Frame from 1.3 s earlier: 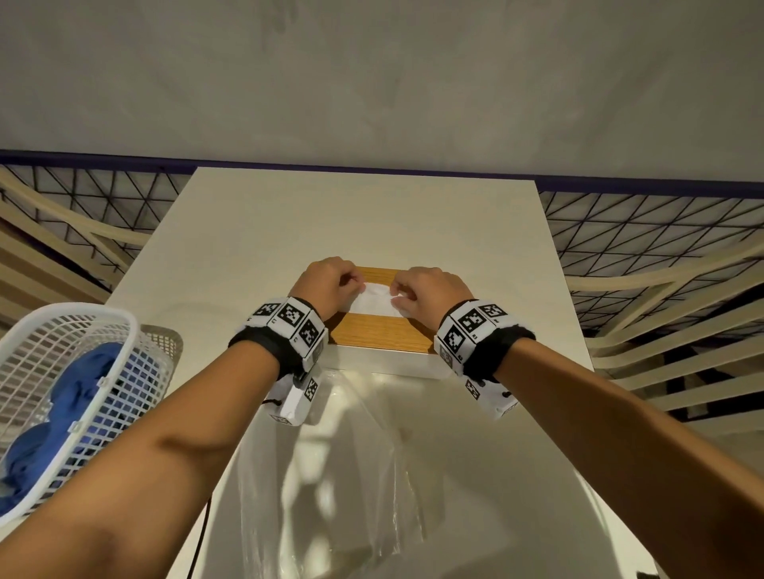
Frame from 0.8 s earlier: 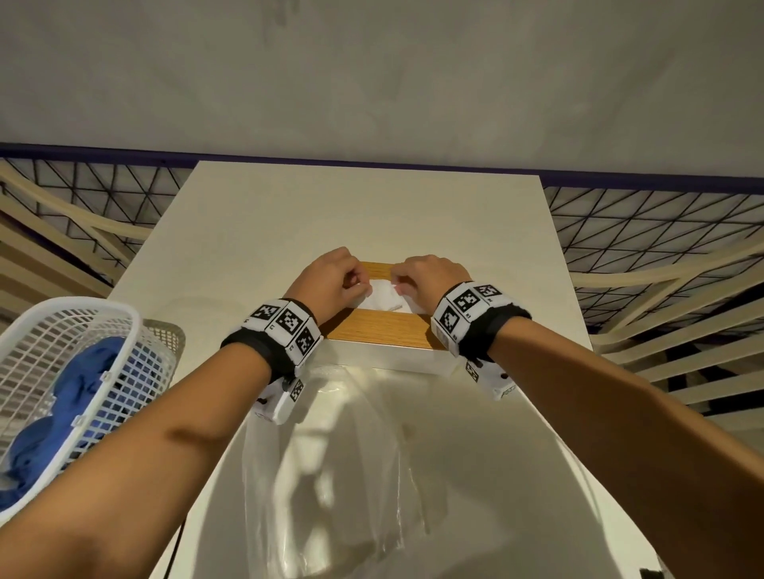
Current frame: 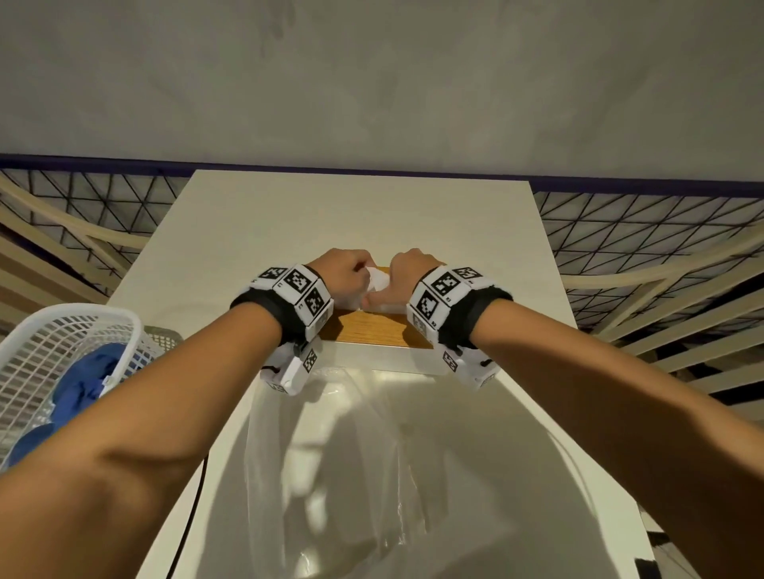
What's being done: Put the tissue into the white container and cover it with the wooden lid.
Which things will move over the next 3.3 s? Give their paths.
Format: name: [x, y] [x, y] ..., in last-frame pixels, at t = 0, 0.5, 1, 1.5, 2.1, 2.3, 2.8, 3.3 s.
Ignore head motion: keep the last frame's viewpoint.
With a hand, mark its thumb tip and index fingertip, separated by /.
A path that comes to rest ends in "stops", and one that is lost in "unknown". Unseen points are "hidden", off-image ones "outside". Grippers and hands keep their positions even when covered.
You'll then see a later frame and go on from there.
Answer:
left hand: [364, 269]/[373, 275] [354, 300]/[356, 284] [352, 273]/[350, 268] [343, 291]/[342, 290] [340, 266]/[333, 284] [338, 263]/[329, 279] [329, 266]/[324, 268] [294, 311]/[303, 306]
right hand: [364, 294]/[398, 295] [397, 274]/[401, 271] [377, 290]/[404, 295] [408, 282]/[412, 278] [440, 285]/[429, 291] [438, 300]/[429, 298] [440, 296]/[447, 285] [437, 286]/[439, 307]

